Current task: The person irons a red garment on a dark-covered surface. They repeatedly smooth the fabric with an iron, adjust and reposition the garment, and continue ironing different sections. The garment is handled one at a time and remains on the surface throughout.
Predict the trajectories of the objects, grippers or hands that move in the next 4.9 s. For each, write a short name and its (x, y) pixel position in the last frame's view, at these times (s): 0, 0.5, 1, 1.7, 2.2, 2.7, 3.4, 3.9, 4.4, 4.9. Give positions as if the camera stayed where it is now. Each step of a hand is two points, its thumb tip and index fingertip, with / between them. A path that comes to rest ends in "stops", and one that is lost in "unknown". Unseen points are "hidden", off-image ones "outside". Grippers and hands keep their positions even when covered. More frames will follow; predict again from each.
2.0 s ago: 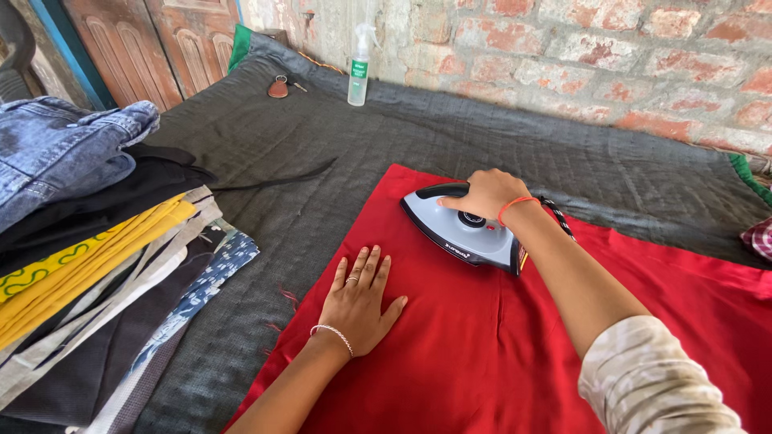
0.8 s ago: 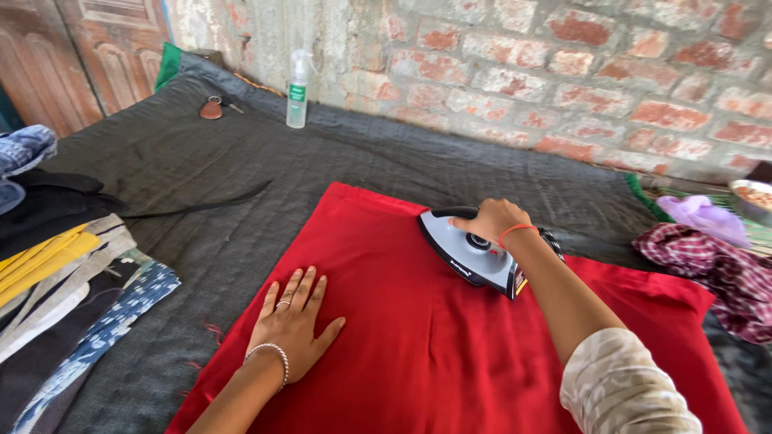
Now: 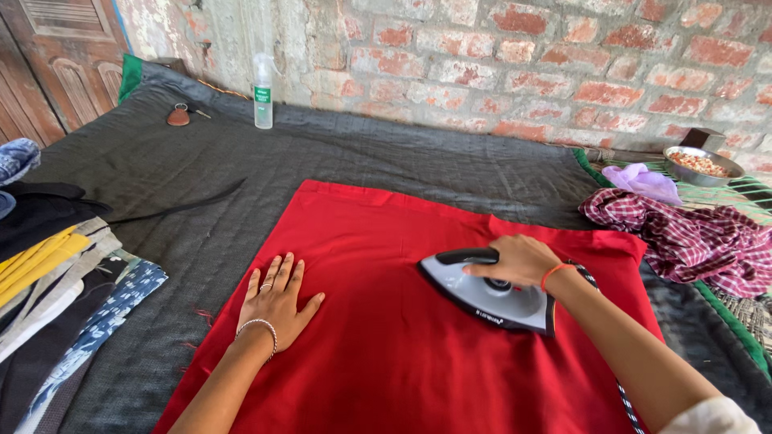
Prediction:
grey and black electric iron: (492, 289) (443, 261) (443, 264) outside outside outside outside outside stops
red satin garment: (410, 319) (410, 319) (410, 319) (410, 319) (410, 319) (410, 319) (410, 319) (394, 361) (354, 374) (349, 380)
left hand: (321, 296)/(298, 260) (323, 296)/(301, 261) (321, 298)/(298, 262) (344, 326)/(323, 286) (381, 385)/(376, 330) (378, 384)/(376, 332) (226, 394)/(181, 358) (162, 416)/(127, 400) (63, 303)/(35, 297) (69, 361)/(27, 342)
right hand: (465, 274)/(501, 276) (422, 248)/(456, 249) (414, 253)/(446, 251) outside/(536, 432) (724, 312)/(746, 299) (705, 339)/(735, 337) (719, 353)/(747, 335) (725, 373)/(768, 364) (642, 275)/(634, 260) (593, 341)/(604, 294)

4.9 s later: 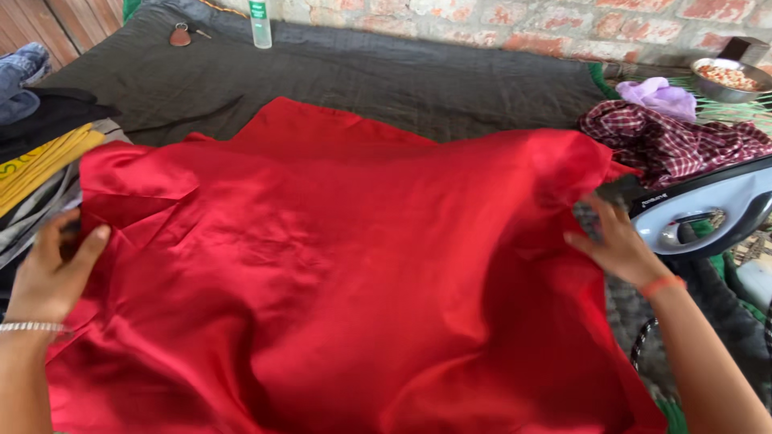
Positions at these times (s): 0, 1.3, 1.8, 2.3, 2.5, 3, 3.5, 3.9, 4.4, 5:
red satin garment: (350, 277) (444, 245) (369, 151) outside (432, 69) (428, 100) (419, 111) (415, 146) (402, 165) (386, 155)
left hand: (109, 239)/(74, 225) (398, 312)/(398, 211) outside (155, 95)/outside (251, 207)/(227, 158) (292, 252)/(281, 218) (227, 245)/(239, 226) (215, 306)/(243, 272) (231, 339)/(228, 333) (459, 273)/(461, 238)
right hand: (569, 236)/(586, 194) (481, 107)/(456, 94) outside outside (619, 92)/(625, 66) (480, 184)/(505, 147) (499, 183)/(499, 179) (527, 227)/(520, 220) (525, 244)/(524, 242) (694, 226)/(754, 228)

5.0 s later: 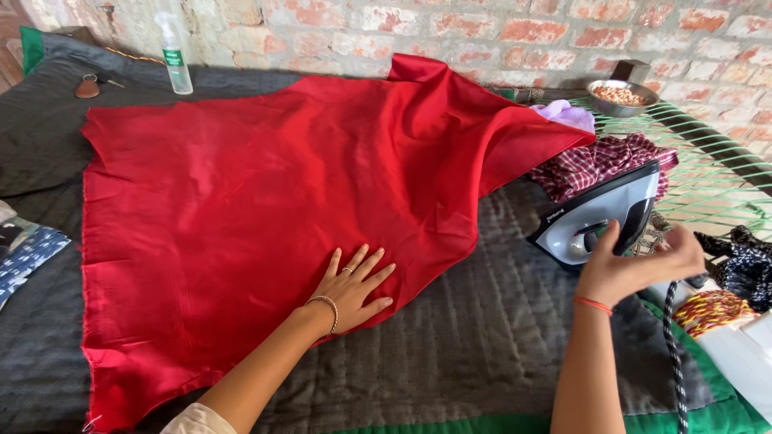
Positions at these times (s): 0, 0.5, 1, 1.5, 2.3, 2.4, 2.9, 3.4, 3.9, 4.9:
grey and black electric iron: (601, 219) (503, 215) (353, 241) (375, 235) (382, 258) (357, 264) (380, 286) (370, 301) (297, 317) (198, 322)
red satin garment: (302, 205) (302, 205) (302, 205) (302, 205) (302, 205) (302, 205) (288, 198) (294, 197) (283, 199) (245, 208)
left hand: (390, 300)/(392, 264) (367, 297)/(352, 250) (317, 312)/(275, 262) (315, 317)/(276, 264) (266, 366)/(258, 297) (234, 391)/(243, 330) (163, 405)/(170, 396) (123, 377)/(80, 395) (98, 379)/(73, 390) (84, 413)/(60, 401)
right hand: (597, 230)/(643, 228) (508, 217)/(543, 207) (340, 216)/(369, 205) (366, 211)/(394, 201) (369, 254)/(397, 228) (345, 263)/(373, 235) (381, 292)/(397, 262) (374, 307)/(390, 272) (299, 323)/(323, 286) (192, 328)/(225, 283)

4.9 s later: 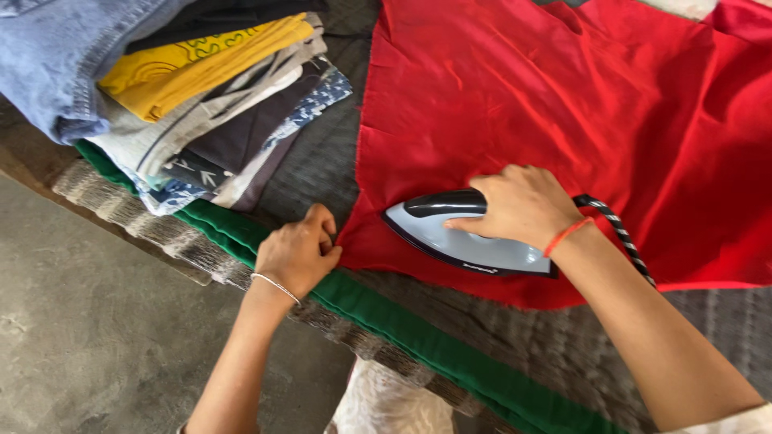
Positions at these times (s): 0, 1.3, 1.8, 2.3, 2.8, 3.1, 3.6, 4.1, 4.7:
grey and black electric iron: (468, 234) (447, 169) (490, 212) outside outside outside (589, 206) (562, 234) (699, 263)
red satin garment: (555, 139) (569, 117) (546, 148) (510, 152) (508, 146) (511, 169) (548, 165) (540, 161) (538, 170)
left hand: (334, 249)/(324, 230) (364, 199)/(365, 186) (416, 140)/(384, 126) (361, 104)/(351, 99) (588, 263)/(570, 220) (637, 365)/(689, 345) (480, 233)/(472, 183) (419, 194)/(409, 164) (406, 205)/(391, 162)
right hand: (445, 231)/(479, 202) (425, 157)/(460, 140) (483, 208)/(530, 197) outside outside outside (574, 175)/(614, 176) (543, 221)/(578, 213) (685, 227)/(726, 240)

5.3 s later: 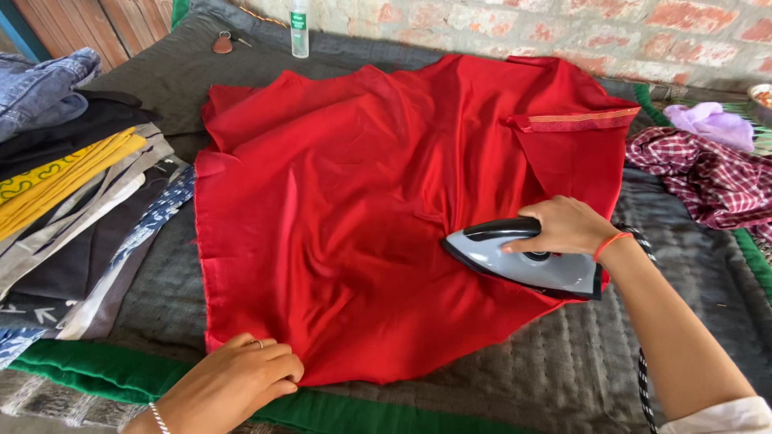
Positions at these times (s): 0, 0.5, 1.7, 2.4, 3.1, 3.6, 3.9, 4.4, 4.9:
grey and black electric iron: (525, 258) (517, 254) (507, 246) (562, 253) (508, 315) (449, 298) (407, 259) (323, 275) (313, 293)
red satin garment: (398, 211) (387, 219) (407, 220) (410, 216) (410, 216) (403, 214) (409, 212) (402, 204) (416, 216)
left hand: (296, 385)/(294, 377) (282, 321)/(256, 290) (452, 381)/(450, 360) (431, 293)/(416, 243) (400, 265)/(389, 226) (246, 242)/(207, 217) (212, 241)/(203, 224) (199, 238)/(189, 217) (200, 250)/(190, 221)
right hand: (507, 249)/(533, 239) (497, 240)/(523, 230) (486, 226)/(519, 221) (543, 227)/(576, 232) (497, 317)/(519, 291) (429, 299)/(448, 266) (385, 246)/(418, 229) (300, 269)/(329, 242) (293, 290)/(321, 261)

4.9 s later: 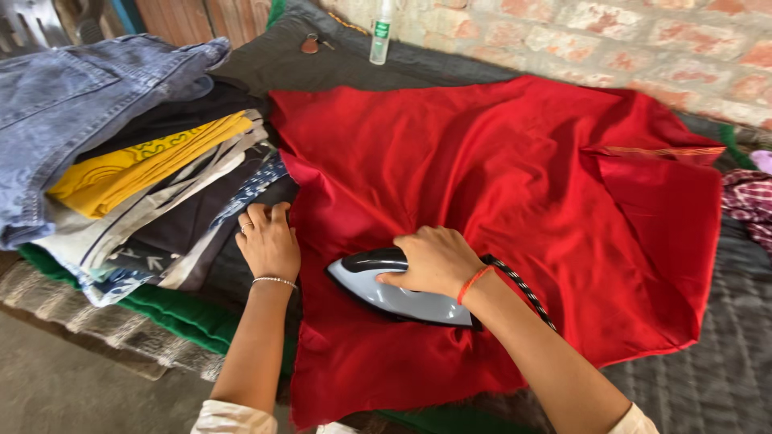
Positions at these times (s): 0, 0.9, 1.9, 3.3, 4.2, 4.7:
grey and black electric iron: (398, 287) (555, 256) (653, 268) (574, 206) (563, 210) (453, 213)
red satin garment: (495, 229) (479, 220) stops
left hand: (293, 231)/(289, 204) (393, 228)/(387, 197) (445, 249)/(426, 213) unknown
right hand: (382, 281)/(408, 258) (541, 233)/(582, 238) (633, 235)/(668, 249) (553, 181)/(583, 185) (539, 185)/(569, 188) (435, 193)/(462, 186)

